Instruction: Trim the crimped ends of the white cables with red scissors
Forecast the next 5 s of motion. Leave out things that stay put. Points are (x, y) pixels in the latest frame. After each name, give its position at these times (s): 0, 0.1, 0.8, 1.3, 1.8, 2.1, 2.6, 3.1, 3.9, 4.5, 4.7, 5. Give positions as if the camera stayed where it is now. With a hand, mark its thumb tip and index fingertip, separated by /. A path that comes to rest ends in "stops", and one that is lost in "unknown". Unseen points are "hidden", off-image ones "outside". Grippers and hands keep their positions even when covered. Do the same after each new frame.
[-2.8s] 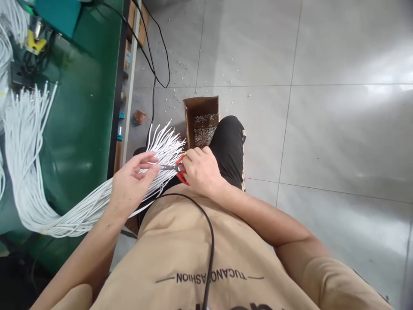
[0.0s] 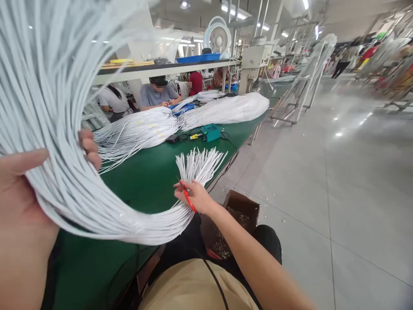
red scissors: (187, 196) (182, 201) (179, 201) (207, 211) (213, 214) (215, 211) (192, 238) (200, 229) (213, 247) (213, 237) (220, 235) (252, 230)
large bundle of white cables: (106, 215) (106, 224) (138, 199) (135, 202) (143, 211) (146, 209) (137, 206) (135, 207) (128, 212) (199, 184) stops
small bunch of white cables: hidden hidden hidden hidden hidden hidden hidden hidden hidden (169, 167) (186, 188) (202, 209)
right hand: (176, 194)/(176, 191) (171, 200)/(172, 199) (167, 197)/(168, 196) (198, 200)/(200, 208) (204, 202)/(207, 213) (205, 202)/(207, 212) (187, 235)/(188, 239) (196, 230)/(194, 222) (206, 243)/(205, 242) (204, 230)/(205, 233) (212, 222)/(213, 232) (246, 215)/(240, 224)

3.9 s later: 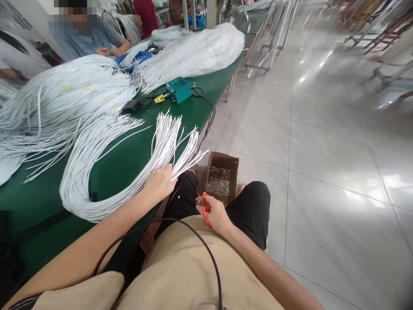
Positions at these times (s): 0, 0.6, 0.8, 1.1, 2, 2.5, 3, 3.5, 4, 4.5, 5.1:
red scissors: (205, 208) (204, 199) (209, 196) (238, 184) (240, 178) (247, 175) (225, 188) (226, 188) (228, 187) (242, 179) (241, 180)
large bundle of white cables: (97, 209) (195, 153) stops
small bunch of white cables: hidden (128, 144) (162, 164) (186, 181) (203, 193) (199, 193) (196, 193) (197, 194) (197, 194) (199, 192) (203, 192)
left hand: (175, 177)/(172, 168) (125, 100)/(134, 92) (190, 127)/(194, 126) (226, 165)/(227, 165) (231, 177)/(225, 175) (229, 177)/(221, 170) (225, 178)/(218, 173) (223, 179)/(219, 173) (222, 178)/(218, 171) (224, 179)/(218, 174) (230, 181)/(223, 174)
right hand: (198, 207)/(197, 206) (194, 196)/(196, 197) (200, 188)/(203, 194) (232, 173)/(227, 181) (233, 167)/(227, 174) (238, 168)/(231, 170) (224, 186)/(226, 194) (226, 187)/(228, 194) (227, 185)/(228, 192) (229, 173)/(226, 175) (231, 173)/(229, 177)

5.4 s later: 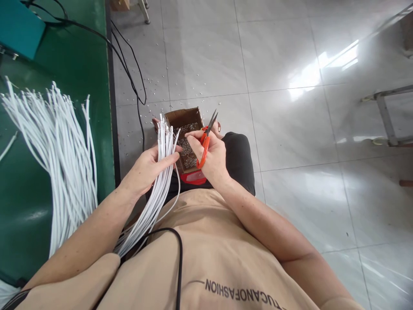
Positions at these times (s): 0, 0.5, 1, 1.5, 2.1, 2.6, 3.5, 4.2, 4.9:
red scissors: (206, 140) (203, 138) (198, 148) (191, 159) (189, 160) (190, 162) (199, 147) (201, 146) (207, 132)
left hand: (180, 154)/(181, 149) (174, 149)/(171, 146) (175, 152)/(172, 150) (177, 155)/(172, 155) (176, 156)/(172, 154) (177, 157)/(169, 152) (179, 156)/(172, 152) (175, 150)/(174, 149) (179, 153)/(172, 149)
right hand: (191, 135)/(188, 138) (182, 137)/(185, 145) (178, 149)/(183, 156) (184, 160)/(191, 165) (188, 162)/(194, 165) (189, 162)/(194, 165) (180, 151)/(179, 154) (183, 145)/(181, 145) (188, 134)/(180, 133)

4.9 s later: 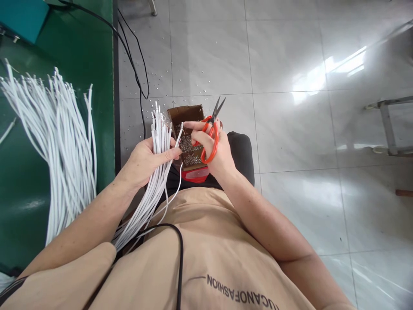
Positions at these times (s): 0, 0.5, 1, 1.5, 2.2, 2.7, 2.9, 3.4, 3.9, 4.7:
red scissors: (212, 130) (200, 141) (193, 153) (191, 156) (198, 144) (198, 141) (203, 141) (201, 145) (195, 128) (188, 153)
right hand: (193, 131)/(185, 130) (177, 141)/(176, 146) (185, 153)/(195, 159) (189, 156)/(195, 159) (180, 145)/(182, 148) (181, 148)/(185, 153) (187, 138)/(188, 143) (184, 150)/(181, 147) (178, 127)/(183, 134) (185, 153)/(190, 157)

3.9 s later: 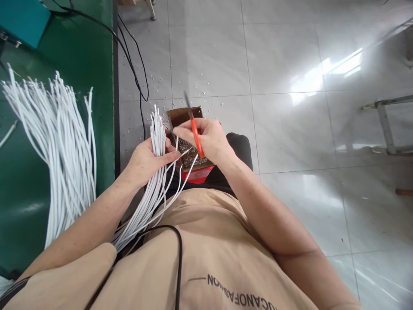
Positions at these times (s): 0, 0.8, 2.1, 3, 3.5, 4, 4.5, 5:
red scissors: (194, 129) (188, 154) (198, 143) (193, 136) (193, 140) (186, 150) (187, 152) (195, 141)
left hand: (182, 153)/(170, 148) (177, 149)/(170, 145) (178, 151)/(169, 145) (180, 151)/(178, 142) (179, 148)/(170, 146) (178, 148)/(172, 140) (176, 148)/(172, 144) (177, 150)/(173, 144)
right hand: (178, 129)/(183, 135) (185, 154)/(189, 158) (181, 146)/(179, 146) (179, 135)/(178, 136) (176, 137)/(176, 142) (184, 150)/(189, 155) (184, 151)/(190, 156) (179, 139)/(176, 141)

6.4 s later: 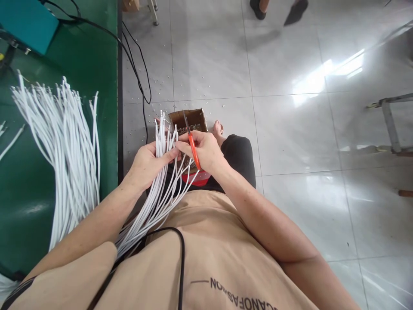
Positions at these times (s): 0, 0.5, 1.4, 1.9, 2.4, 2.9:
red scissors: (192, 143) (197, 145) (189, 154) (188, 154) (196, 142) (196, 144)
left hand: (179, 149)/(175, 150) (178, 148)/(167, 147) (178, 152)/(170, 149) stops
right hand: (179, 142)/(179, 143) (180, 144)/(181, 147) (188, 153)/(194, 158) (189, 154)/(194, 158) (179, 143)/(179, 145) (179, 146)/(178, 150)

